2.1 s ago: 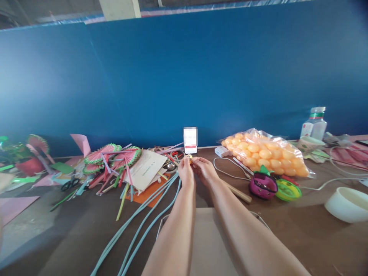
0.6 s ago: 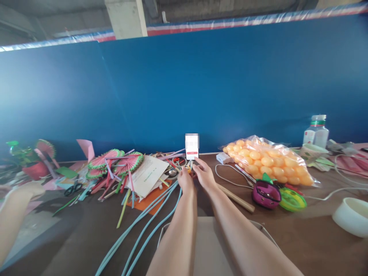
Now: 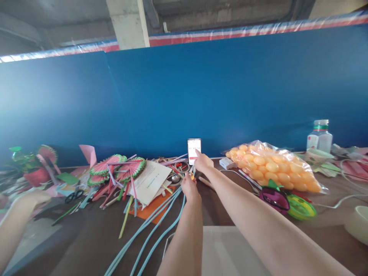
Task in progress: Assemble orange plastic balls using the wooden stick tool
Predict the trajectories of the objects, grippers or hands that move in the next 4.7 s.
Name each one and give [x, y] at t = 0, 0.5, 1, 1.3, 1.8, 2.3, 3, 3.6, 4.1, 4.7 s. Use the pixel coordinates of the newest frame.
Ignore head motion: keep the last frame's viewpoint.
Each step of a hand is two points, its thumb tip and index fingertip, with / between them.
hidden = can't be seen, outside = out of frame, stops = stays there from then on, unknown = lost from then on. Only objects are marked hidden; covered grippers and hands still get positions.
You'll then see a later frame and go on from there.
orange plastic ball: [193, 178] [193, 178] [193, 177] [193, 177] [192, 177] [192, 176] [191, 176] [192, 176] [200, 173] [191, 171]
wooden-handled hammer: [209, 184] [209, 184] [209, 184] [209, 184] [221, 189] [224, 193] [224, 183] [221, 184] [221, 185] [217, 181]
left hand: [186, 172]/[190, 173] [186, 172]/[191, 174] [188, 171]/[191, 174] [187, 171]/[192, 174] [187, 172]/[191, 174] [187, 171]/[192, 174] [187, 170]/[190, 172] [187, 170]/[191, 171] [194, 167]/[200, 170] [185, 168]/[189, 168]
right hand: [196, 161]/[196, 149] [197, 161]/[196, 150] [196, 161]/[195, 150] [196, 163]/[195, 154] [205, 179]/[208, 175] [208, 185]/[207, 182] [210, 174]/[208, 170] [208, 174]/[207, 168] [207, 175]/[205, 169] [206, 177]/[205, 174]

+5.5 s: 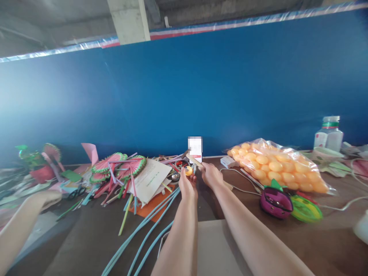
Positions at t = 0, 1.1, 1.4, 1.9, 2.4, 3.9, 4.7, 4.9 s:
orange plastic ball: [189, 171] [196, 174] [195, 174] [190, 172] stops
wooden-handled hammer: [209, 171] [216, 176] [217, 176] [227, 177] [228, 180] stops
left hand: [182, 168]/[187, 168] [190, 169]/[193, 170] [189, 170]/[192, 171] [186, 169]/[188, 169] [186, 170]/[188, 170] stops
right hand: [201, 167]/[200, 167] [214, 174]/[214, 175] [214, 175]/[214, 175] [216, 174]/[218, 173] [217, 177]/[218, 174] stops

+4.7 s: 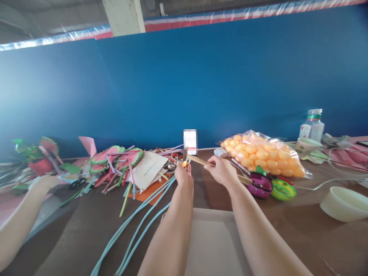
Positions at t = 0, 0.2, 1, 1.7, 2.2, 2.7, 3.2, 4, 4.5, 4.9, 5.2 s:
wooden-handled hammer: [217, 168] [218, 168] [218, 167] [218, 168] [216, 168] [216, 170] [212, 178] [204, 173] [200, 171] stops
right hand: [207, 165]/[209, 164] [207, 166]/[209, 165] [207, 166]/[208, 164] [207, 166]/[209, 165] [206, 166]/[208, 165] [207, 166]/[208, 167] [205, 174]/[207, 179] [187, 160]/[189, 145] [188, 149]/[187, 135] [188, 146]/[186, 131] [188, 146]/[187, 131]

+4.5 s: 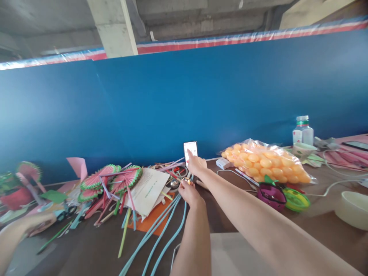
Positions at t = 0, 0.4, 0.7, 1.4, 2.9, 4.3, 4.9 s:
left hand: [182, 180]/[184, 180] [183, 180]/[184, 181] [183, 180]/[185, 180] [184, 179]/[186, 179] [188, 177]/[189, 178] stops
right hand: [190, 163]/[188, 148] [189, 160]/[186, 144] [190, 159]/[186, 144] [229, 164]/[229, 166] [275, 196]/[271, 199] [271, 189]/[271, 190] [254, 178]/[256, 180]

